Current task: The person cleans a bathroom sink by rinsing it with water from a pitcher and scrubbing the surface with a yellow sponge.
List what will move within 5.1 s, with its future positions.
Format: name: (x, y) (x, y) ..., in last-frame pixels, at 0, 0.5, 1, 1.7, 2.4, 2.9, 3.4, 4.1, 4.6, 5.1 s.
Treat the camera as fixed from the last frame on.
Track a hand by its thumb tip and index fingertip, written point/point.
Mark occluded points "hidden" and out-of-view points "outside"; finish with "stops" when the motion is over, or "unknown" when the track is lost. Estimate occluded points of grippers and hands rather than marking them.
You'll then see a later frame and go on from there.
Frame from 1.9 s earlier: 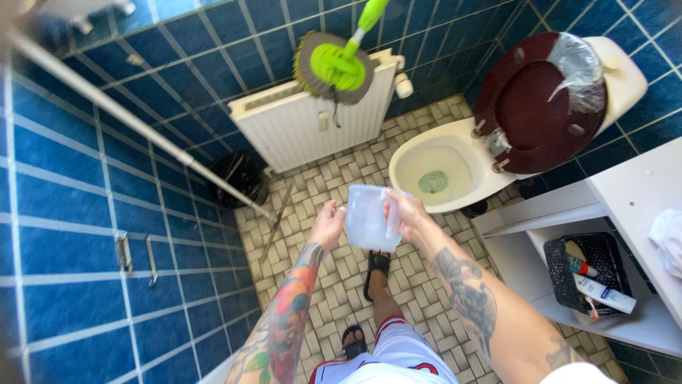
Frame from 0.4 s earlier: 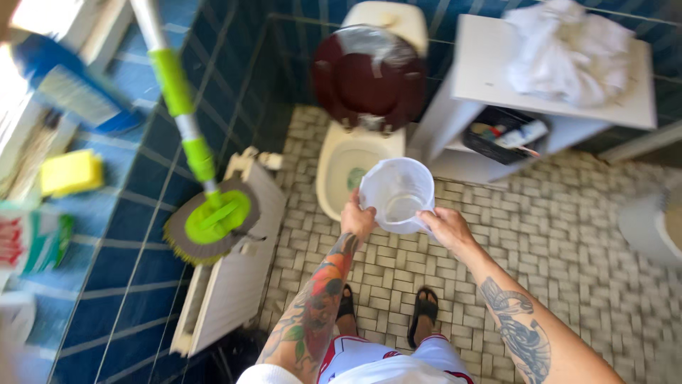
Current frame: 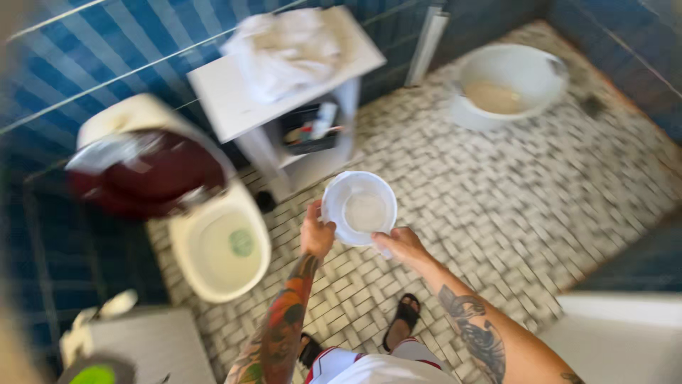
translucent plastic pitcher: (360, 208) (517, 235) (584, 196) outside outside outside outside outside outside outside
left hand: (332, 225)/(324, 203) (486, 223)/(487, 209) (553, 178)/(553, 169) outside outside outside outside outside outside outside
right hand: (375, 235)/(379, 247) (508, 266)/(490, 271) (575, 217)/(550, 222) outside/(679, 131) outside outside outside outside outside outside

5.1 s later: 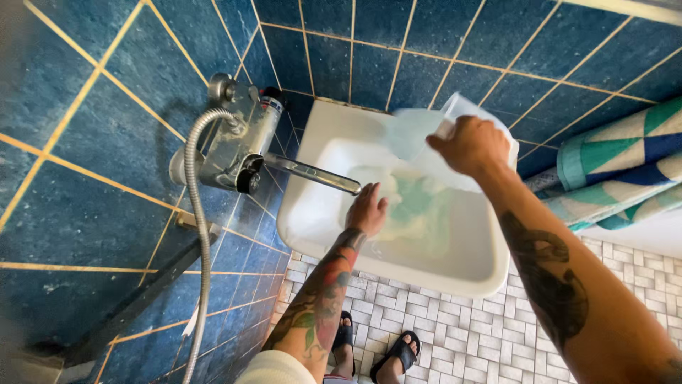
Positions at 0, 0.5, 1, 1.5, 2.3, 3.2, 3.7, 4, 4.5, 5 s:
translucent plastic pitcher: (469, 141) (565, 208) (607, 181) (449, 227) (344, 216) (560, 275) (551, 312) (517, 325) (508, 339) (455, 311)
left hand: (384, 200)/(376, 184) (420, 217)/(411, 200) (424, 251)/(415, 239) (369, 251)/(358, 252) (300, 248)/(289, 227) (404, 223)/(396, 208) (418, 216)/(412, 207) (448, 275)/(441, 276) (414, 279)/(408, 274) (374, 252)/(355, 256)
right hand: (427, 141)/(458, 139) (568, 182)/(587, 195) (535, 211)/(562, 202) (420, 260)/(438, 247) (347, 247)/(364, 240) (591, 331)/(589, 329) (585, 362)/(596, 359) (534, 370)/(547, 361) (527, 383)/(540, 376) (455, 346)/(483, 347)

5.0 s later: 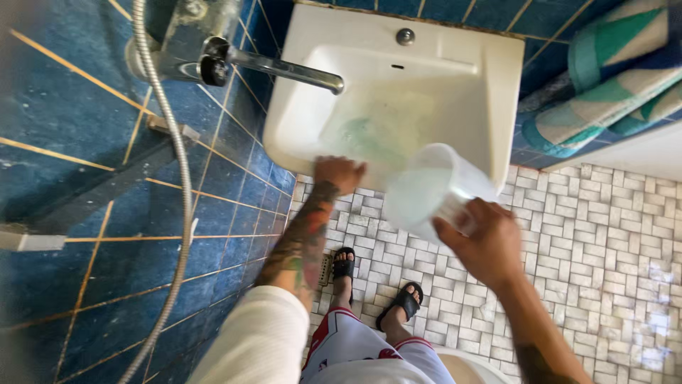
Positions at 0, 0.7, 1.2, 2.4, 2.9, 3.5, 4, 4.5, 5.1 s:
translucent plastic pitcher: (437, 193) (396, 139) (459, 165) (424, 104) (406, 116) (341, 102) (470, 130) outside outside
left hand: (365, 166)/(347, 173) (330, 152)/(321, 152) (409, 181)/(405, 175) (338, 153)/(333, 140) (322, 152)/(316, 132) (318, 143)/(306, 119) (402, 138)/(405, 105) (614, 232)/(616, 225) (584, 223)/(582, 215)
right hand: (436, 224)/(464, 224) (383, 163)/(409, 157) (444, 196)/(472, 193) (393, 147)/(406, 136) (361, 133)/(384, 130) (336, 139)/(353, 138) (485, 171)/(480, 171) outside outside

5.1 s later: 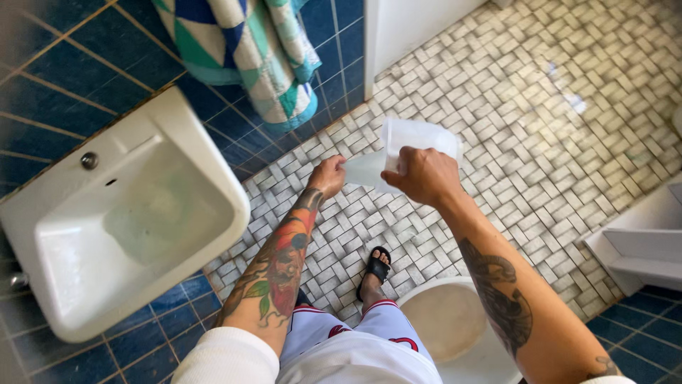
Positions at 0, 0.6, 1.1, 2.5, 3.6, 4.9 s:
translucent plastic pitcher: (420, 153) (420, 117) (227, 173) (85, 259) (331, 135) (150, 228)
left hand: (342, 169)/(343, 161) (333, 163)/(334, 154) (221, 191)/(217, 176) (106, 283)/(90, 277) (278, 114)/(290, 102) (104, 310)/(92, 303)
right hand: (384, 178)/(406, 173) (382, 166)/(399, 151) (207, 241)/(225, 220) (100, 273)/(131, 271) (399, 138)/(380, 156) (138, 271)/(155, 254)

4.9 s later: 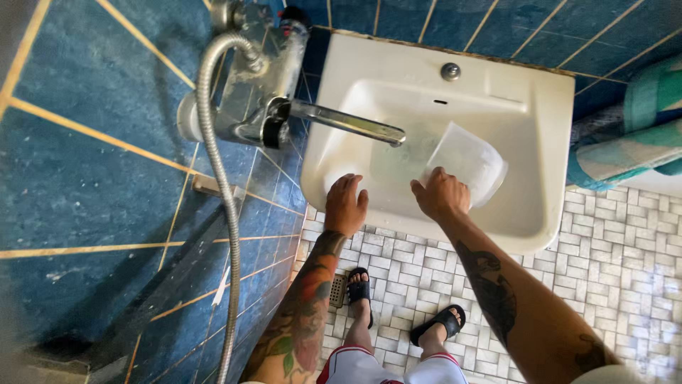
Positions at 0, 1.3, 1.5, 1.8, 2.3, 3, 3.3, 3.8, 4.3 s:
translucent plastic pitcher: (465, 164) outside outside outside outside outside outside outside outside
left hand: (363, 192)/(358, 177) (624, 192)/(613, 194) outside outside outside outside outside outside outside
right hand: (412, 185)/(432, 182) outside outside outside outside outside outside outside outside

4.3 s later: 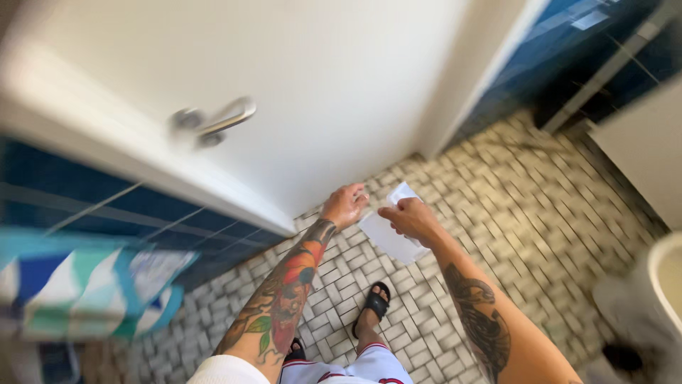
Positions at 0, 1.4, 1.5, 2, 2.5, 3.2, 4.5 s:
translucent plastic pitcher: (395, 226) outside outside outside outside stops
left hand: (367, 196)/(362, 186) outside outside outside outside outside outside
right hand: (380, 211)/(393, 223) outside outside outside outside outside outside

